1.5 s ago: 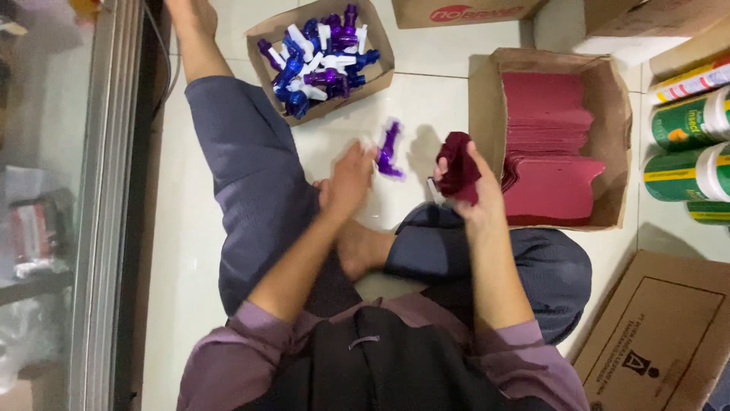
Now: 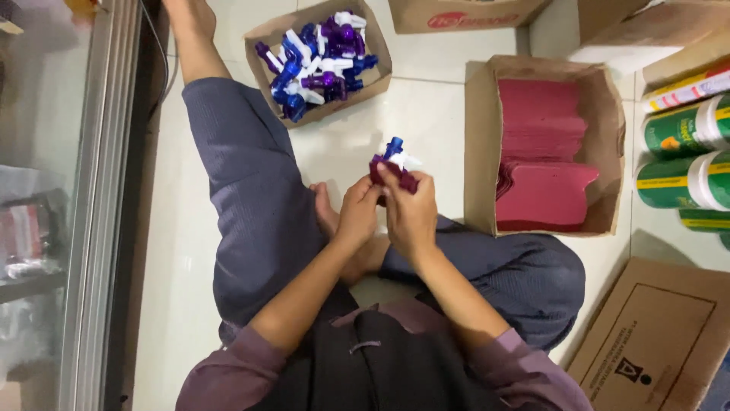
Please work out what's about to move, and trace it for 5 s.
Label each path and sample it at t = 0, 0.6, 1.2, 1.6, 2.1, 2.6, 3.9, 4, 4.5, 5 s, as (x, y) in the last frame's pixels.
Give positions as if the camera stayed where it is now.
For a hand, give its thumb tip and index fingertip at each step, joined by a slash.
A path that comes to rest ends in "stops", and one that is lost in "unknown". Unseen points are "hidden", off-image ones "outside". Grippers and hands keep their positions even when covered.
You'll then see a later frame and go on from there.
maroon cloth: (395, 177) (409, 183) (410, 193) (367, 229) (374, 216) (356, 190) (444, 183) (441, 181) (431, 210) (391, 199)
blue plastic tap with white handle: (391, 153) (383, 148) (391, 182) (351, 183) (365, 179) (361, 167) (288, 53) stops
purple plastic tap with white handle: hidden hidden (375, 178) (375, 178) (375, 178) (375, 178) (403, 165) (400, 170) (401, 190) (370, 179)
left hand: (384, 177)/(397, 185) (356, 180)/(366, 172) (351, 190)/(364, 186) (339, 164)/(350, 171) (339, 173)/(346, 175) (343, 168)/(340, 176) (398, 174)/(386, 167) (398, 177)/(382, 175) (398, 191)/(387, 188) (388, 187)/(376, 178)
right hand: (388, 188)/(378, 167) (410, 183)/(399, 168) (393, 180)/(393, 165) (360, 245)/(349, 214) (364, 202)/(364, 195) (353, 202)/(356, 189) (438, 184)/(442, 172) (433, 179)/(441, 168) (400, 182)/(397, 180) (372, 209)/(381, 196)

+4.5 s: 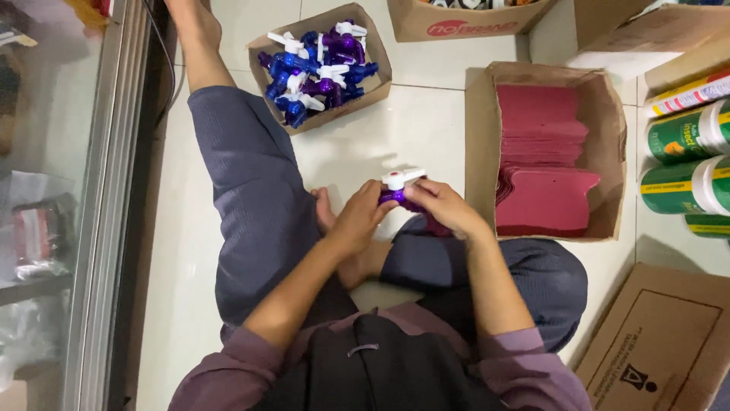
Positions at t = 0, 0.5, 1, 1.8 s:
maroon cloth: (431, 215) (391, 203) (390, 188) (404, 130)
purple plastic tap with white handle: (397, 194) (367, 184) (379, 177) (356, 143)
left hand: (398, 196)/(387, 192) (388, 192)/(376, 183) (388, 196)/(397, 177) (358, 127)/(371, 153)
right hand: (400, 187)/(397, 185) (372, 214)/(380, 200) (376, 209)/(366, 185) (391, 141)/(374, 121)

